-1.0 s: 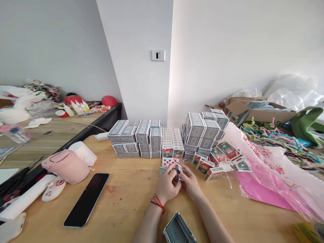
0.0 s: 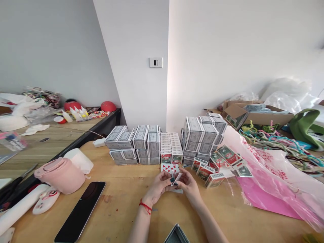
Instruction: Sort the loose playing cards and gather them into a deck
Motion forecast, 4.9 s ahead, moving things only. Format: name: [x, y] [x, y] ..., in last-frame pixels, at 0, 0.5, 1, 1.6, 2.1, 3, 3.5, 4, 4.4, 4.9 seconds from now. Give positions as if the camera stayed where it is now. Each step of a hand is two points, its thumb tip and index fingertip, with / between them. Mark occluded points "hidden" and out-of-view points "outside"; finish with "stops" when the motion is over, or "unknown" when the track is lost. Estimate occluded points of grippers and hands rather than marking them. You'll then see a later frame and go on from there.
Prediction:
left hand: [172, 180]/[171, 180] [179, 186]/[177, 173] [181, 187]/[178, 171] [175, 184]/[175, 169] [173, 185]/[176, 170] [173, 186]/[177, 171] [173, 185]/[176, 170] [178, 185]/[180, 171] [176, 179]/[174, 172] [177, 178]/[177, 181]
right hand: [177, 183]/[179, 169] [182, 178]/[180, 169] [184, 181]/[180, 168] [182, 176]/[176, 174] [181, 178]/[177, 179] [181, 178]/[177, 180] [178, 182]/[176, 172] [180, 180]/[179, 178] [180, 178]/[178, 181] [183, 176]/[180, 185]

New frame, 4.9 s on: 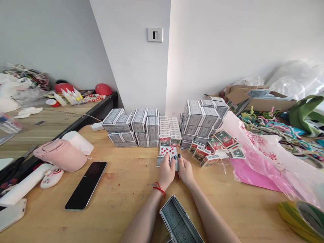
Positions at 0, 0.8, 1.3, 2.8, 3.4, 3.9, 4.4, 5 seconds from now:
L-shaped box made of playing cards: [179, 223] [179, 223] [179, 223] [172, 121] [171, 101] [170, 108] [168, 116] [170, 119]
left hand: [174, 159]/[174, 162] [161, 153]/[165, 159] [155, 151]/[159, 156] [158, 152]/[160, 157] [159, 152]/[161, 157] stops
right hand: [180, 157]/[177, 165] [185, 155]/[181, 158] [182, 163]/[180, 160] [191, 124]/[190, 113] [190, 111]/[187, 103] [186, 108]/[184, 101] [186, 123]/[186, 112] [182, 128]/[187, 119]

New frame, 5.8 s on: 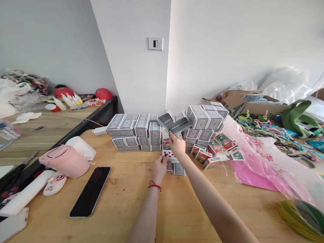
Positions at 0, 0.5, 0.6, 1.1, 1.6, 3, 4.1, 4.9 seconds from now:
folded grey-backed card: [170, 167] [170, 166] [170, 166] [170, 166] [172, 166] [155, 165] stops
red hearts playing cards: [170, 155] [170, 155] [170, 155] [170, 155] [170, 155] [170, 155] [180, 162] [186, 155]
left hand: [165, 157]/[168, 162] [166, 158]/[168, 162] [166, 158]/[168, 162] [164, 156]/[167, 161] [166, 161]/[163, 157] [170, 162]/[171, 154] [172, 163]/[176, 164] [173, 163]/[175, 160]
right hand: [171, 137]/[170, 131] [175, 137]/[172, 130] [174, 137]/[172, 131] [184, 152]/[185, 147] [180, 170]/[182, 163] [186, 160]/[185, 159] [186, 158]/[182, 159] [192, 157]/[192, 158]

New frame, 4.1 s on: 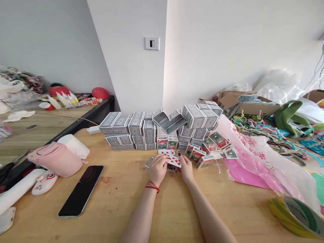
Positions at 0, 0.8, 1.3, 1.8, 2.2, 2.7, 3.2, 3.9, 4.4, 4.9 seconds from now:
red hearts playing cards: [174, 161] [181, 153] [182, 154] [180, 155] [178, 154] [174, 155] [173, 153] [171, 158] [171, 161] [172, 162]
left hand: [165, 161]/[170, 162] [167, 162]/[169, 158] [166, 160]/[168, 157] [167, 161]/[168, 159] [167, 161]/[168, 158] [164, 159]/[168, 155] [169, 163]/[174, 157] [169, 161]/[166, 150] [167, 159]/[166, 156] [166, 158]/[165, 164]
right hand: [180, 156]/[176, 158] [186, 155]/[186, 157] [187, 155]/[187, 156] [185, 156]/[184, 156] [181, 156]/[180, 159] [178, 157]/[175, 158] [178, 158]/[178, 162] [176, 159]/[175, 158] stops

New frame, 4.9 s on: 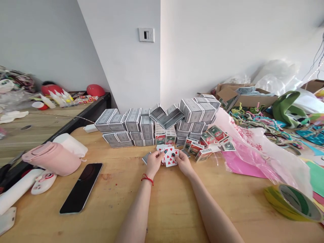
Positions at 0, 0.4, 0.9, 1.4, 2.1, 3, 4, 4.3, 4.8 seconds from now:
left hand: [165, 153]/[163, 159] [164, 153]/[163, 157] [164, 153]/[162, 159] [164, 153]/[162, 160] [164, 155]/[167, 154] [169, 156]/[169, 155] [166, 153]/[166, 159] stops

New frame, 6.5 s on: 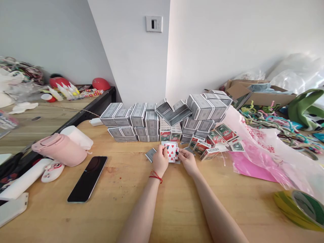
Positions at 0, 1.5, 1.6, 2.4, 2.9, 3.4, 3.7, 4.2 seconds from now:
left hand: [166, 149]/[166, 151] [174, 155]/[174, 155] [174, 155]/[174, 154] [166, 152]/[166, 153] [171, 154]/[171, 155] [172, 154]/[172, 153] [170, 153]/[170, 153] [166, 150]/[166, 157]
right hand: [178, 153]/[175, 150] [180, 154]/[178, 153] [180, 153]/[178, 153] [176, 154]/[174, 153] [178, 154]/[177, 152] [179, 153]/[177, 153] [179, 152]/[177, 154] [177, 153]/[175, 158]

